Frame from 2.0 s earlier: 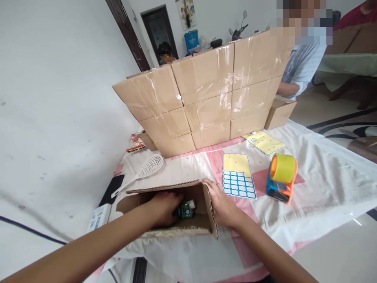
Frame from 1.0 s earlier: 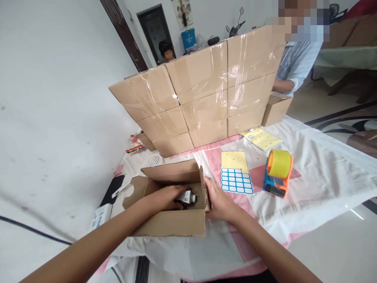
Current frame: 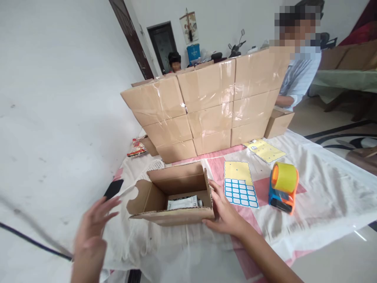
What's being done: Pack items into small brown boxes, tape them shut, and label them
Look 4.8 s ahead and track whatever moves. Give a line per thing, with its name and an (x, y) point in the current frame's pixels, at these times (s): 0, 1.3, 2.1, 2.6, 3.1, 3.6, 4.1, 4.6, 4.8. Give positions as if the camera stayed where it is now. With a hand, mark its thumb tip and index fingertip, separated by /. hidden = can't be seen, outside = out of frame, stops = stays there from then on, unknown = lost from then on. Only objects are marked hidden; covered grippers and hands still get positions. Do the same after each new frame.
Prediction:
small brown cardboard box: (174, 198) (178, 208) (183, 214) (176, 231) stops
orange and blue tape dispenser with yellow roll: (283, 187) (283, 187) (268, 208) (251, 233) (230, 244) (240, 258) (271, 223) (293, 199) (289, 193)
strip of clear tape: hidden hidden hidden hidden hidden outside (179, 276) outside outside
left hand: (112, 227)/(117, 193) (180, 211)/(180, 195) (179, 220)/(179, 199) (235, 263)/(239, 247) outside outside (182, 274)/outside outside/(154, 267) outside/(142, 255)
right hand: (206, 222)/(206, 188) (206, 209)/(207, 190) unknown

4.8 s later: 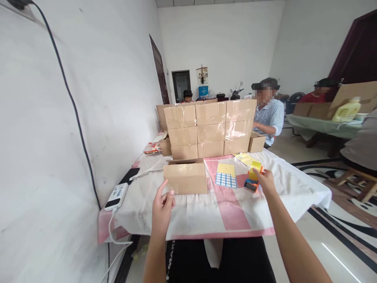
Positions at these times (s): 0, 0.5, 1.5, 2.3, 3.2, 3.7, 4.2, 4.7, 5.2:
small brown cardboard box: (186, 177) (186, 177) (188, 178) (187, 179) (187, 179) (188, 182) (190, 183) (193, 186) (193, 184)
strip of clear tape: (171, 193) (184, 199) (199, 166) (192, 164) (190, 166) hidden hidden hidden hidden
left hand: (173, 189)/(168, 181) (187, 202)/(179, 185) (185, 171)/(186, 167) (184, 170)/(186, 167) stops
right hand: (254, 168)/(260, 169) (186, 197)/(186, 201) (200, 161)/(201, 164) (191, 162)/(193, 164) (191, 168)/(193, 168) (194, 165)/(196, 163) (198, 180)/(203, 165) (227, 176)/(233, 174) (226, 177)/(230, 173)

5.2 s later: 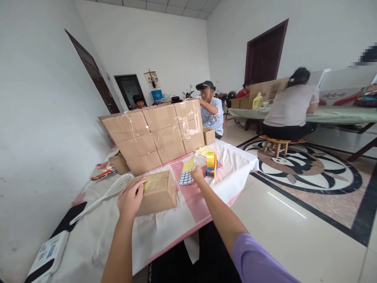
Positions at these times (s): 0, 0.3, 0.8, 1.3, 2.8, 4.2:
small brown cardboard box: (154, 193) (154, 188) (143, 189) (143, 189) (143, 189) (152, 190)
sheet of blue-bordered labels: (187, 172) (188, 169) (177, 170) (175, 178) (189, 169) (193, 168)
left hand: (140, 184)/(145, 180) (151, 175)/(151, 171) (181, 180)/(178, 173) (177, 185)/(179, 180) (159, 184)/(161, 184) (139, 191)/(143, 188)
right hand: (189, 173)/(193, 168) (193, 170)/(191, 171) (186, 179)/(183, 181) (178, 184)/(173, 188) (192, 169)/(192, 164) (179, 184)/(183, 174)

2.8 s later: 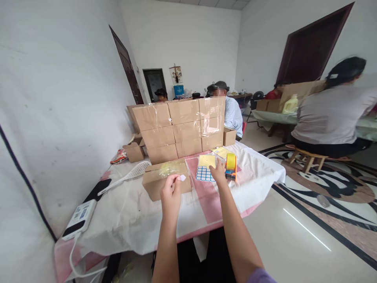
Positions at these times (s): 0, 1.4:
left hand: (179, 178)/(180, 178) (158, 180)/(161, 178)
right hand: (210, 168)/(210, 163) (195, 181)/(199, 171)

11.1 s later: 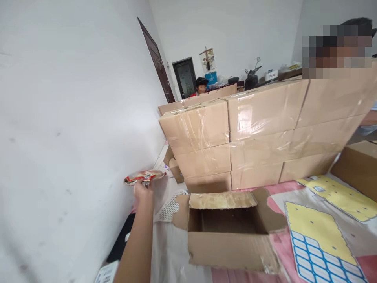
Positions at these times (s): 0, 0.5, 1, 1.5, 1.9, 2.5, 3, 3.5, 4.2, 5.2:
small brown cardboard box: (227, 230) (227, 230) (227, 230) (222, 232) (223, 217) (229, 218) (224, 217) (221, 213) (222, 215) (220, 207)
red and clear snack bag: (144, 177) (139, 264) hidden hidden (239, 274) (214, 228) (205, 256) (230, 250) stops
left hand: (140, 177)/(141, 178) (126, 271)/(118, 276) unknown

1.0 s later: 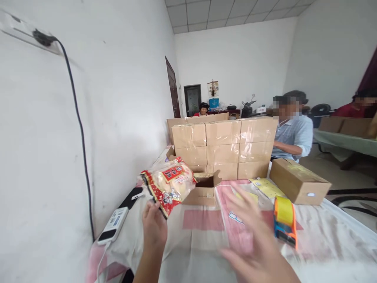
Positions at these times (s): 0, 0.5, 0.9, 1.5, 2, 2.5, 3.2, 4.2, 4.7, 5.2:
small brown cardboard box: (201, 191) (194, 190) (198, 191) (201, 192) (198, 189) (197, 189) (197, 189) (197, 186) (197, 186) (197, 193)
red and clear snack bag: (169, 184) (207, 173) (191, 173) (188, 178) (182, 179) (192, 176) stops
left hand: (161, 199)/(156, 206) (179, 183)/(181, 184) (188, 185)/(186, 171) (189, 184)/(176, 174) (185, 185)/(175, 175) (182, 181)/(182, 181) (189, 179)/(191, 182) (182, 178)/(181, 171) (180, 180)/(178, 171) (180, 177)/(186, 179)
right hand: (212, 245)/(210, 211) (215, 183)/(215, 166) (202, 176)/(195, 165) (197, 178)/(191, 177) (191, 173)/(188, 169) (221, 179)/(222, 170) (208, 180)/(207, 174) (201, 170)/(201, 165) (209, 173)/(209, 163) (214, 188)/(207, 179)

